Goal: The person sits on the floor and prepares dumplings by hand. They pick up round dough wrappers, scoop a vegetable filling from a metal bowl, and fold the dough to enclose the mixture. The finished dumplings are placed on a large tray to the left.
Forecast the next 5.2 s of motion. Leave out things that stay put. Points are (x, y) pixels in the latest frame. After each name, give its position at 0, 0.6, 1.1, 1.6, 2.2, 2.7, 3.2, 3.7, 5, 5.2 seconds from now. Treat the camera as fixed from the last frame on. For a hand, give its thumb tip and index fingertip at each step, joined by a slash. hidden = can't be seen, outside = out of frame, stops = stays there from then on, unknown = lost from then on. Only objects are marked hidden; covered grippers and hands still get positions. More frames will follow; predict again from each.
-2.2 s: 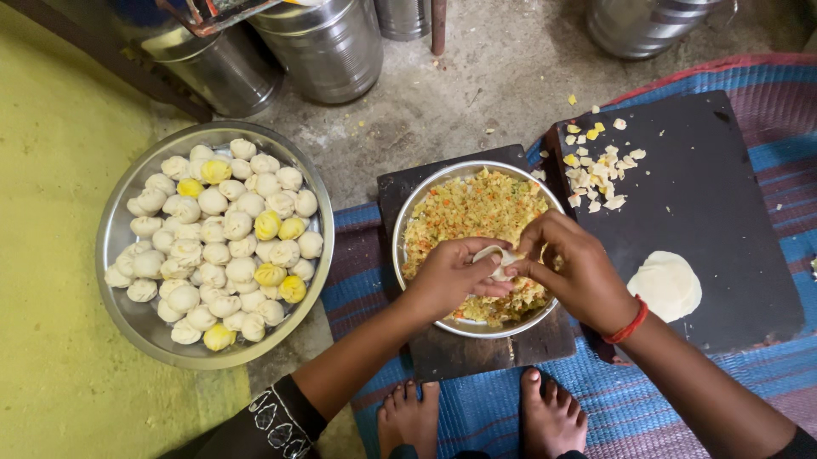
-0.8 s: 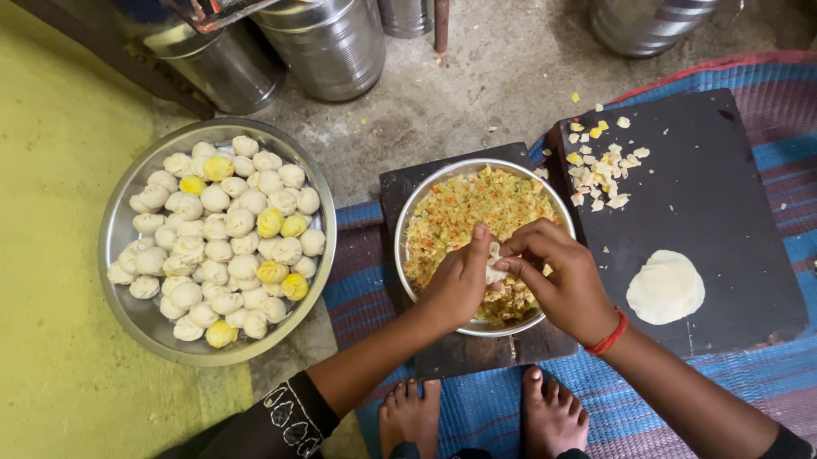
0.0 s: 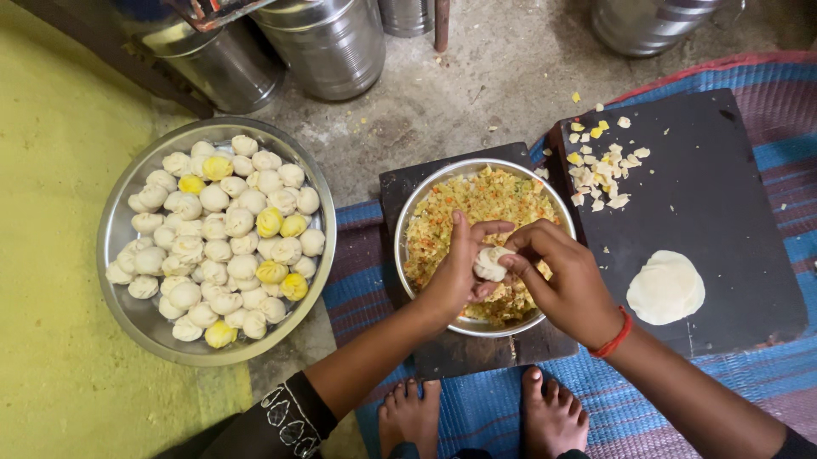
white dumpling: (492, 264) (491, 271) (500, 246) (505, 251) (501, 261) (504, 241) (506, 282) (503, 276) (192, 222) (140, 257)
round dough dumpling wrapper: (666, 289) (666, 289) (666, 289) (666, 289) (666, 289) (666, 289) (666, 289) (666, 289) (684, 291) (672, 279)
left hand: (456, 213)/(515, 233) (464, 224)/(510, 236) (500, 248)/(503, 222) (496, 243)/(507, 236) (489, 240)/(506, 266) (487, 236)/(507, 234) (507, 253)/(504, 301) (490, 256)/(517, 287) (215, 214)/(191, 214) (165, 253)/(137, 267)
right hand: (505, 261)/(511, 251) (507, 282)/(495, 267) (527, 254)/(514, 239) (521, 257)/(514, 243) (526, 258)/(519, 246) (527, 253)/(526, 238) (535, 292)/(512, 273) (585, 196)/(575, 185) (557, 375)/(566, 368) (540, 377)/(546, 371)

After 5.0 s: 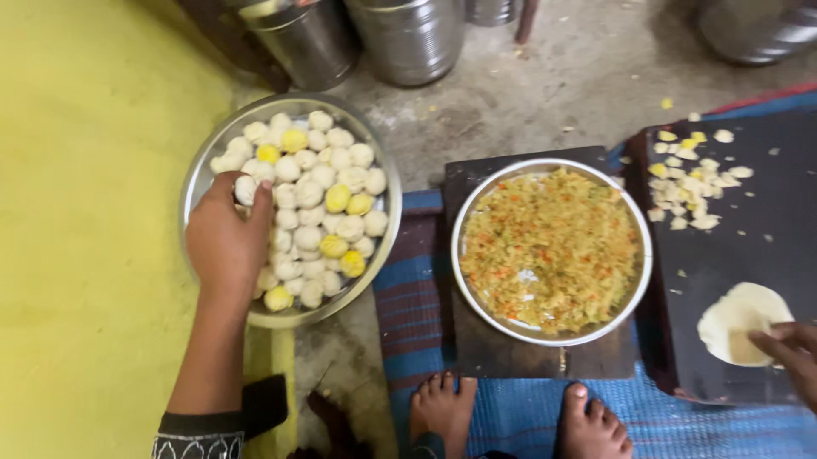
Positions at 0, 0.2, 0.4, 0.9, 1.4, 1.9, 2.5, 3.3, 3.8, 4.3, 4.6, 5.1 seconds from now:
white dumpling: (245, 190) (193, 218) (190, 218) (182, 218) stops
round dough dumpling wrapper: (748, 326) (735, 311) (742, 292) (508, 271) (469, 242) (473, 238) (476, 240) (514, 266) (516, 264) (525, 261) (523, 263) (522, 269)
left hand: (266, 185)/(243, 182) (216, 217)/(189, 227) (238, 209)/(184, 186) (487, 213)/(530, 223) (436, 214)/(469, 209) (441, 218)/(467, 215) (461, 225)/(478, 222) (504, 239)/(528, 245) (514, 259)/(529, 249) (510, 239)/(533, 243) (517, 252)/(533, 247) (527, 262)/(534, 258)
right hand: (584, 391)/(595, 386) (566, 391)/(573, 385) (569, 395)/(575, 385) (561, 262)/(553, 245) (524, 292)/(520, 259) (515, 306)/(499, 275) (525, 298)/(502, 269) (537, 284)/(518, 252) (541, 277)/(532, 260) (566, 268)/(561, 251) (557, 273)/(551, 263) (555, 279)/(552, 267)

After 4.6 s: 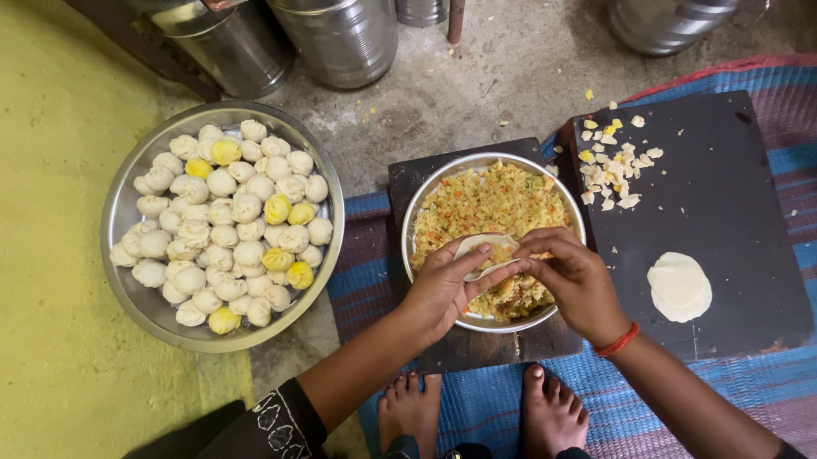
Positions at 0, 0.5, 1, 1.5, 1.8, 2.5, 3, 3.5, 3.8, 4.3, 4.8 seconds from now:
round dough dumpling wrapper: (486, 256) (486, 263) (496, 276) (503, 289) (503, 292) (507, 290) (509, 289) (508, 274) (509, 286) (515, 281) (513, 279)
left hand: (484, 247)/(499, 241) (495, 256)/(502, 251) (502, 266)/(510, 265) (507, 279)/(517, 256) (508, 285)/(516, 271) (510, 282)/(516, 256) (511, 284)/(517, 269) (509, 269)/(522, 253) (505, 279)/(519, 262) stops
right hand: (524, 264)/(517, 254) (523, 270)/(519, 259) (523, 275)/(524, 269) (528, 283)/(525, 275) (527, 290)/(526, 274) (525, 285)/(524, 276) (527, 286)/(525, 276) (531, 284)/(527, 270) (525, 288)/(524, 275) (528, 287)/(531, 271) (527, 286)/(532, 267)

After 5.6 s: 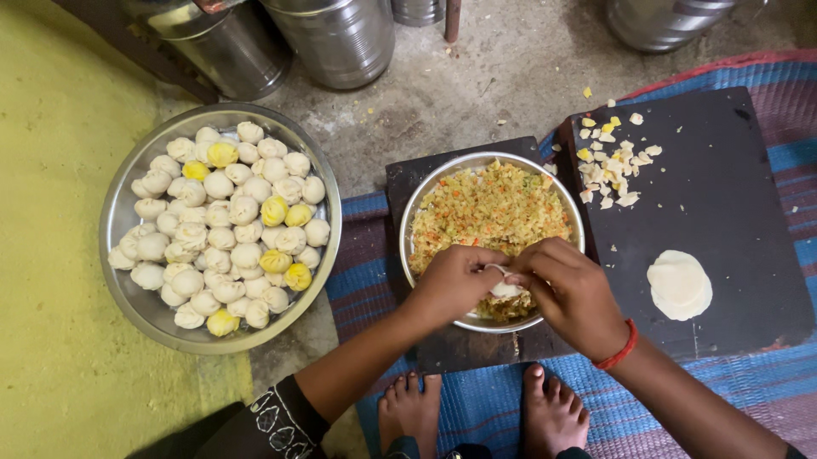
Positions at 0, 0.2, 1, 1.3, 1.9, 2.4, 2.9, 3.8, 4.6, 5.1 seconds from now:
round dough dumpling wrapper: (506, 283) (500, 276) (493, 284) (489, 273) (497, 268) (498, 263) (510, 241) (516, 259) (482, 254) (303, 136)
left hand: (507, 271)/(513, 263) (493, 243)/(512, 272) (467, 226)/(506, 231) (459, 223)/(511, 240) (471, 229)/(512, 235) (478, 229)/(512, 238) (523, 264)/(513, 218) (511, 252)/(523, 262) (471, 235)/(504, 253) (325, 140)/(308, 133)
right hand: (513, 279)/(517, 271) (511, 269)/(515, 264) (503, 288)/(496, 267) (507, 280)/(503, 265) (513, 278)/(507, 262) (513, 275)/(510, 262) (537, 251)/(531, 240) (540, 256)/(535, 246) (610, 164)/(605, 152) (687, 229)/(687, 215)

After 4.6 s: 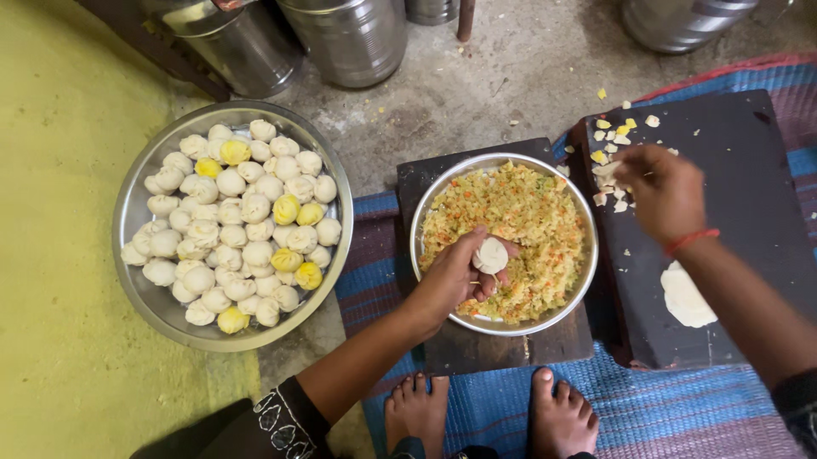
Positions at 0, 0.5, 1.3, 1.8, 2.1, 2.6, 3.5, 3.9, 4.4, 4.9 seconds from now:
round dough dumpling wrapper: (490, 255) (312, 133) (241, 112) (236, 120) stops
round dough dumpling wrapper: (688, 297) (688, 297) (697, 279) (705, 284) (654, 273) (442, 218) (458, 234) (468, 248) (480, 258) (480, 256)
left hand: (479, 236)/(513, 255) (334, 137)/(318, 130) (268, 124)/(235, 99) (371, 166)/(354, 125) (485, 266)/(497, 265) (436, 210)/(450, 204) (432, 207)/(456, 206) (453, 223)/(467, 223) (473, 239)/(489, 233) (470, 231)/(494, 231)
right hand: (624, 166)/(619, 154) (702, 234)/(702, 219) (700, 274)/(720, 268) (701, 277)/(717, 275) (645, 265)/(650, 249) (497, 251)/(481, 220) (496, 282)/(481, 262) (521, 251)/(508, 214) (509, 264)/(494, 244) (540, 243)/(530, 230)

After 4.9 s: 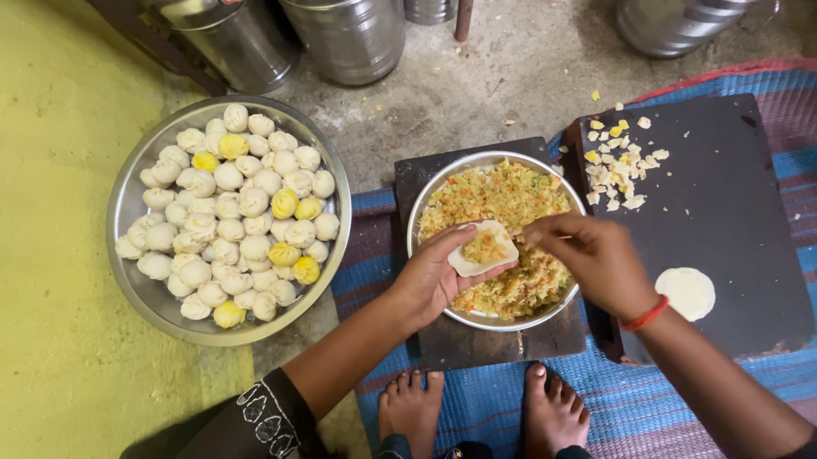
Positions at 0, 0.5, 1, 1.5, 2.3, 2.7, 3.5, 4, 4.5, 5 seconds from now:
round dough dumpling wrapper: (483, 249) (484, 251) (482, 261) (490, 271) (491, 274) (497, 271) (498, 250) (498, 263) (499, 266) (507, 270)
left hand: (469, 228)/(492, 229) (480, 240)/(495, 228) (489, 249)/(498, 243) (493, 259)/(505, 254) (501, 265)/(510, 254) (500, 262)/(510, 247) (502, 253)/(512, 242) (500, 265)/(515, 255) stops
right hand: (537, 240)/(528, 227) (520, 261)/(510, 245) (513, 263)/(513, 259) (514, 269)/(516, 263) (516, 272)/(516, 264) (520, 266)/(523, 258) (525, 266)/(523, 252) (517, 272)/(518, 250) (519, 275)/(523, 264) (527, 272)/(529, 263)

